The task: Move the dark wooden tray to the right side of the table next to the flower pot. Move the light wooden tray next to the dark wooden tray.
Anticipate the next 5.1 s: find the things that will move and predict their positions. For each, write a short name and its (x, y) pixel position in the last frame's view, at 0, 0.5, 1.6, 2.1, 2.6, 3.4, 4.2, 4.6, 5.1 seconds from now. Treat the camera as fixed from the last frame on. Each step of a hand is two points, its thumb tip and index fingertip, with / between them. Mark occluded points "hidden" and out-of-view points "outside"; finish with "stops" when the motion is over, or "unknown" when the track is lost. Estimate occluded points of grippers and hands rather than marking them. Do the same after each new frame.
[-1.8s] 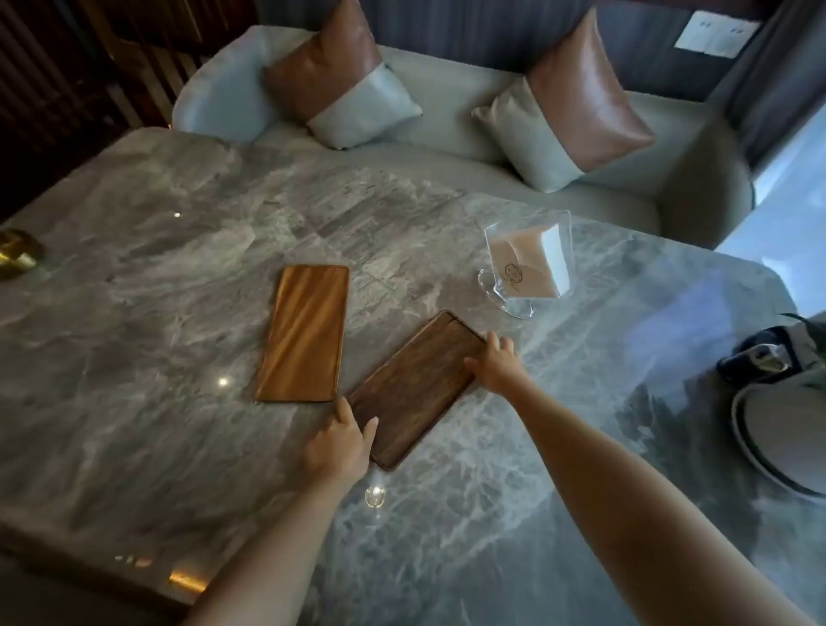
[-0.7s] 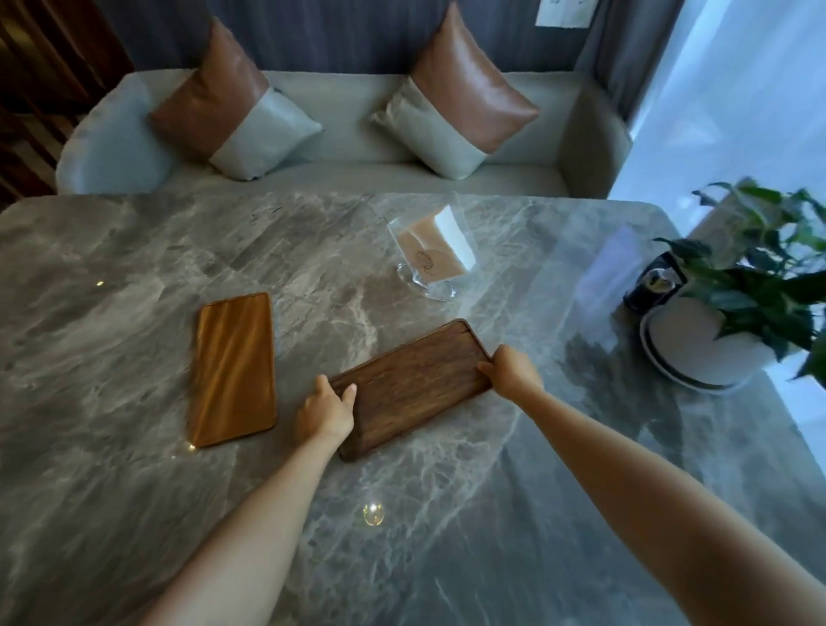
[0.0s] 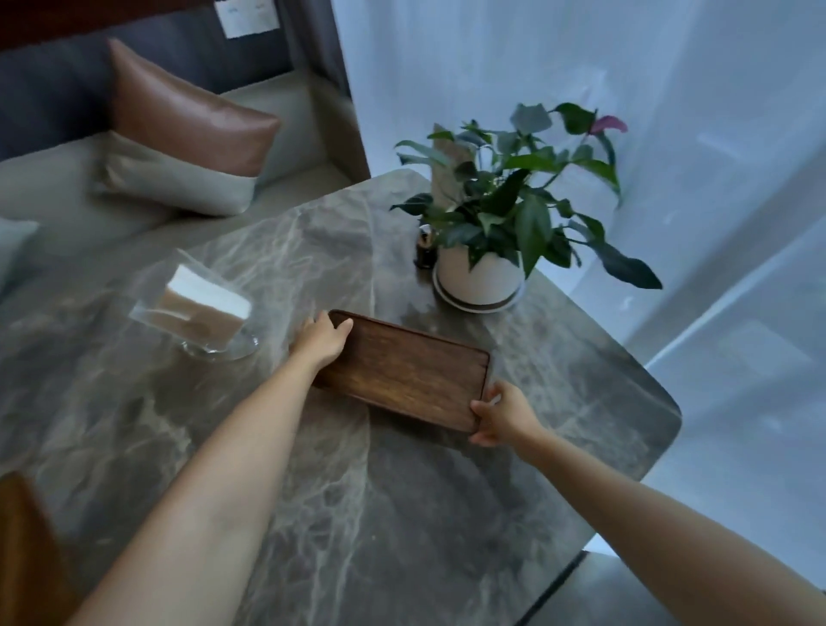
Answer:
dark wooden tray: (404, 370) (430, 342) (427, 326) stops
light wooden tray: (19, 568) (19, 568) (19, 568) (19, 568) (19, 568) (49, 576) (51, 596) (130, 536) (306, 447)
left hand: (347, 318)/(323, 310) (396, 289)/(383, 283) (372, 299)/(361, 268) (201, 386)/(179, 340) outside outside outside (26, 488)/(18, 487) (222, 395)/(210, 396)
right hand: (474, 402)/(486, 400) (471, 387)/(482, 391) (453, 345)/(478, 333) (261, 354)/(296, 291) outside (46, 581)/(108, 534) (121, 608)/outside (212, 549)/(205, 573) (387, 468)/(383, 482)

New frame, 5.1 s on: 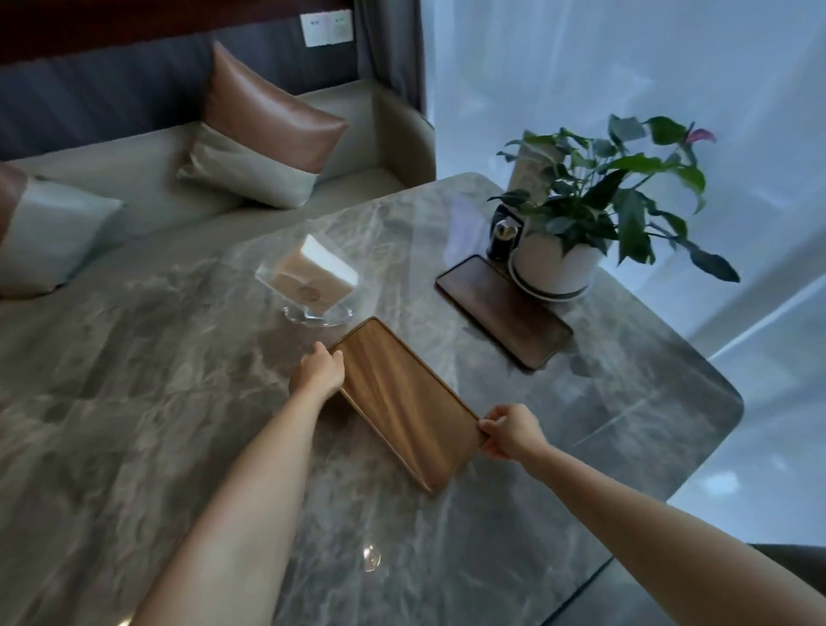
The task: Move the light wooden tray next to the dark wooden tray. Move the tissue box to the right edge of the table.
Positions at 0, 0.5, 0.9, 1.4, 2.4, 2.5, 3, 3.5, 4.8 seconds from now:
light wooden tray: (407, 403) (449, 363) (453, 350) stops
clear acrylic tissue holder: (310, 281) (310, 281) (310, 281) (310, 281) (310, 281) (312, 281) (319, 295) (361, 356) (712, 344)
left hand: (334, 351)/(317, 353) (390, 315)/(370, 316) (396, 306)/(377, 307) (401, 305)/(381, 303) (270, 268)/(242, 255) (274, 269)/(249, 259) (287, 283)/(262, 274) (330, 354)/(302, 340) (703, 322)/(661, 294)
right hand: (482, 424)/(484, 433) (519, 379)/(518, 382) (519, 369)/(521, 369) (522, 359)/(527, 364) (325, 287)/(337, 224) (320, 289)/(331, 228) (330, 296)/(338, 247) (379, 364)/(382, 306) (740, 365)/(775, 316)

